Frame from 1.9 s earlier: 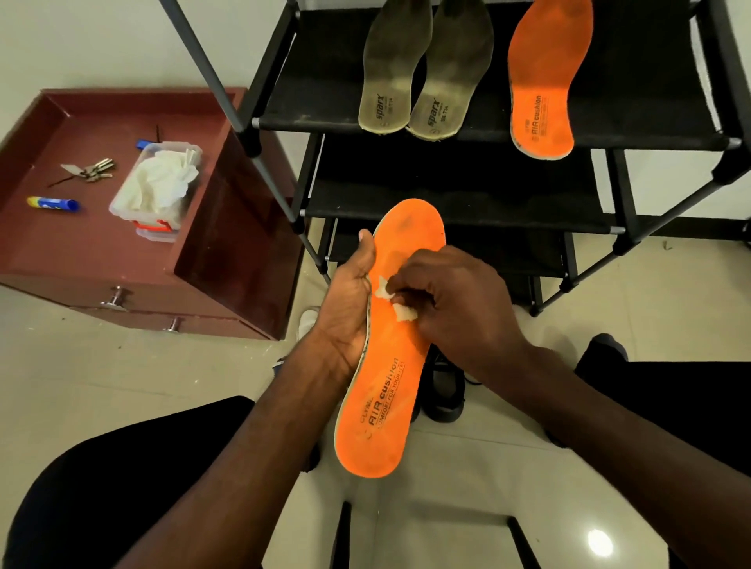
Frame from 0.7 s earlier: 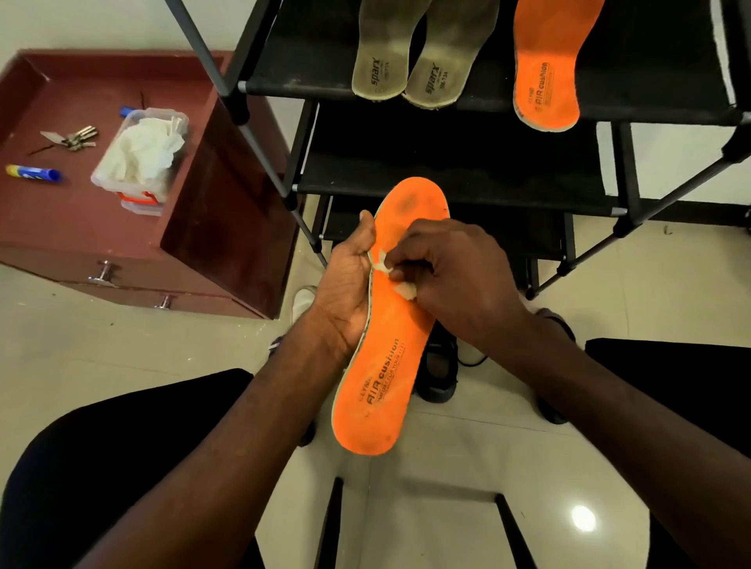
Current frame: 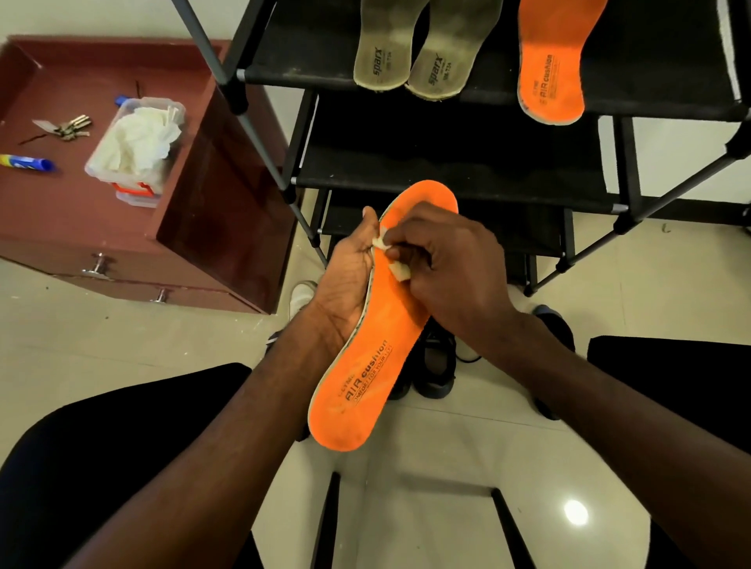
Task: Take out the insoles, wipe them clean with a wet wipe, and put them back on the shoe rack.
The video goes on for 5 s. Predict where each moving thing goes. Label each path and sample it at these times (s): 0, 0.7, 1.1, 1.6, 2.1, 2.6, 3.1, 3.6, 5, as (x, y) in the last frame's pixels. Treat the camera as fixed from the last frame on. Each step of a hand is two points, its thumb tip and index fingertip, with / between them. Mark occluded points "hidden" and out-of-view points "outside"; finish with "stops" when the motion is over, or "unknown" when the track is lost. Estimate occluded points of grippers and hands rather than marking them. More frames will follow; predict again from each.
orange insole: (387, 314) (393, 323) (403, 327) (402, 328) (387, 311) (392, 323) (403, 287) stops
crumpled wet wipe: (392, 257) (418, 239) (438, 210) (436, 224) (422, 230) (414, 248) (418, 237) (416, 242) (402, 260)
left hand: (373, 213)/(433, 233) (382, 217)/(444, 236) (388, 217)/(440, 229) (378, 221)/(435, 239) (368, 203)/(409, 225) (379, 214)/(430, 238) (379, 211)/(421, 227) (367, 211)/(416, 225) (355, 213)/(424, 229)
right hand: (400, 249)/(385, 238) (426, 247)/(408, 231) (452, 211)/(437, 197) (457, 228)/(437, 210) (437, 244)/(415, 230) (425, 239)/(416, 220) (419, 242)/(418, 219) (419, 242)/(417, 224) (415, 260)/(399, 246)

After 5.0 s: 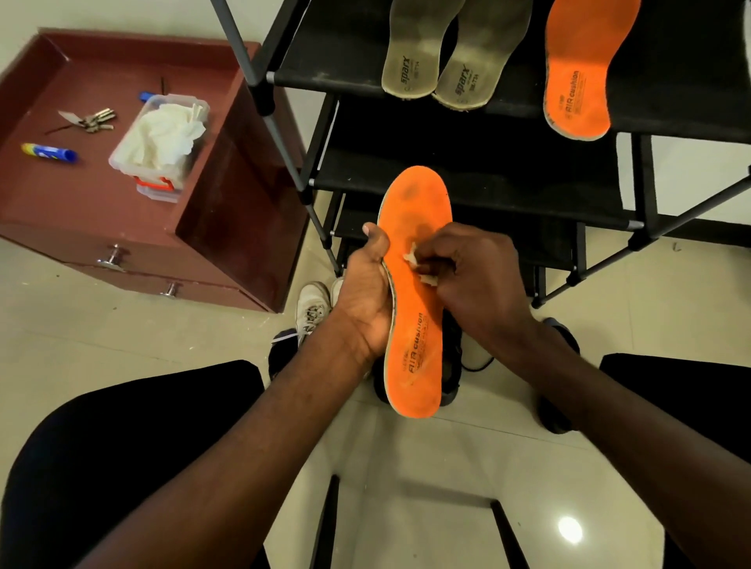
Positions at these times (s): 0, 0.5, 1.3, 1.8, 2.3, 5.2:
orange insole: (414, 293) (408, 290) (414, 293) (416, 309) (415, 305) (415, 295)
crumpled wet wipe: (420, 266) (412, 281) (418, 258) (410, 283) (422, 279) (431, 286)
left hand: (375, 218)/(442, 236) (368, 216)/(435, 234) (377, 219)/(441, 234) (384, 228)/(442, 246) (389, 227)/(446, 244) (396, 212)/(430, 245)
right hand: (433, 267)/(417, 252) (421, 289)/(404, 277) (429, 268)/(416, 255) (429, 288)/(411, 274) (444, 271)/(425, 257) (439, 274)/(423, 266)

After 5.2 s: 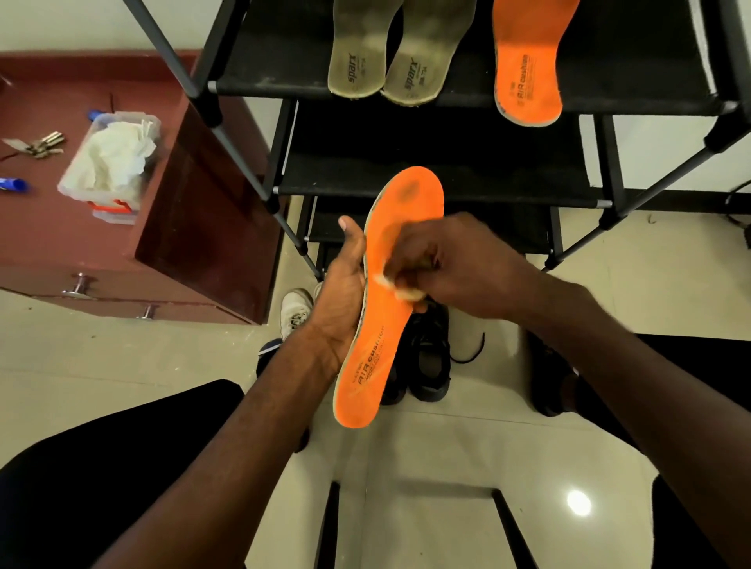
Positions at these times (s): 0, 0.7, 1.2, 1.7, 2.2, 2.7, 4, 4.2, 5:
orange insole: (386, 298) (388, 297) (380, 293) (392, 305) (397, 326) (385, 307) (390, 248) (406, 237) (401, 247)
crumpled wet wipe: (400, 289) (387, 302) (416, 302) (403, 230) (390, 263) (392, 274) (370, 284) (391, 266) (359, 289)
left hand: (356, 217)/(398, 245) (352, 216)/(408, 231) (345, 213)/(399, 228) (355, 220)/(410, 228) (356, 240)/(425, 243) (339, 221)/(415, 237) (368, 248)/(405, 251) (383, 255)/(415, 254) (378, 262)/(404, 266)
right hand: (407, 276)/(389, 269) (400, 293)/(383, 285) (413, 286)/(396, 277) (403, 237)/(394, 219) (402, 252)/(382, 244) (406, 267)/(388, 251) (385, 287)/(367, 274) (404, 268)/(388, 254) (375, 295)/(355, 283)

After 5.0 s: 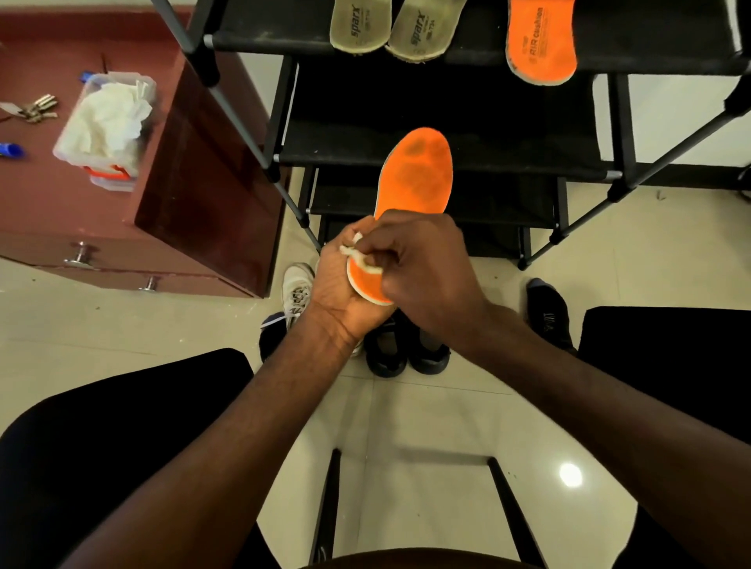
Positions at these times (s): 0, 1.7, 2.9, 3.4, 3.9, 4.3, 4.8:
orange insole: (405, 214) (389, 198) hidden hidden (383, 211) (397, 208) (407, 204)
crumpled wet wipe: (361, 256) (360, 250) (357, 286) (380, 273) (421, 252) (428, 211) (385, 285)
left hand: (381, 229)/(407, 232) (363, 214)/(399, 222) unknown
right hand: (377, 262)/(357, 249) (379, 262)/(353, 247) (387, 282)/(359, 276) (401, 272)/(378, 258) (420, 248)/(408, 235) (433, 207)/(426, 198) (385, 286)/(371, 274)

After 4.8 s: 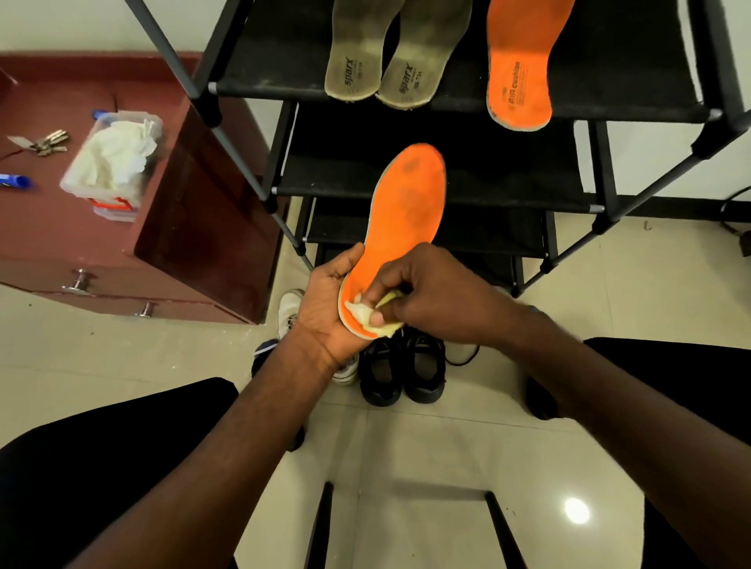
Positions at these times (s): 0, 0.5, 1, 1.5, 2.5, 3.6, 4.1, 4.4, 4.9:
orange insole: (394, 238) (414, 259) (439, 327) (484, 243) (629, 17) (604, 31) stops
crumpled wet wipe: (374, 316) (446, 247) (516, 281) (560, 289) (670, 48) (274, 227) (121, 160) (88, 151) (99, 159)
left hand: (370, 248)/(406, 253) (412, 270)/(422, 268) (438, 339)/(443, 340) (506, 268)/(513, 262) (643, 44)/(604, 64) (268, 246)/(267, 242) (92, 183)/(74, 166) (61, 162)/(50, 139) (86, 176)/(95, 194)
right hand: (375, 316)/(360, 304) (450, 249)/(442, 237) (527, 257)/(507, 278) (572, 253)/(545, 274) (658, 44)/(661, 58) (284, 238)/(284, 226) (137, 163)/(116, 147) (102, 144)/(76, 140) (113, 162)/(104, 163)

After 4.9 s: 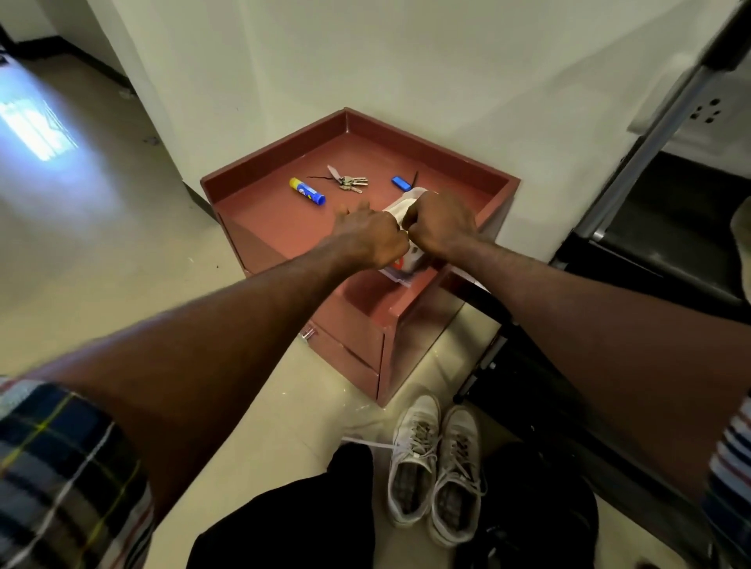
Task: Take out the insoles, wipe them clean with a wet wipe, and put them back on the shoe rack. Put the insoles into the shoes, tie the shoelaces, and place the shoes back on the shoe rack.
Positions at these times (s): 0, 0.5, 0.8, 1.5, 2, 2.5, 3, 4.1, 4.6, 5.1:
white sneaker: (458, 475) (458, 475) (458, 475) (458, 475) (458, 475) (458, 468) (457, 471) outside (584, 511) (536, 507)
left hand: (396, 233)/(387, 247) (473, 302)/(476, 294) (552, 495)/(542, 492) (460, 526)/(442, 496) (458, 488)/(448, 464) (450, 458)/(445, 470) (457, 467)/(451, 466) outside (610, 511)/(597, 520) (550, 502)/(544, 504)
right hand: (418, 232)/(405, 227) (528, 292)/(502, 270) (608, 475)/(581, 452) (501, 541)/(505, 546) (489, 490)/(494, 482) (490, 486)/(493, 480) (481, 480)/(486, 481) outside (684, 563)/outside (613, 548)/(613, 554)

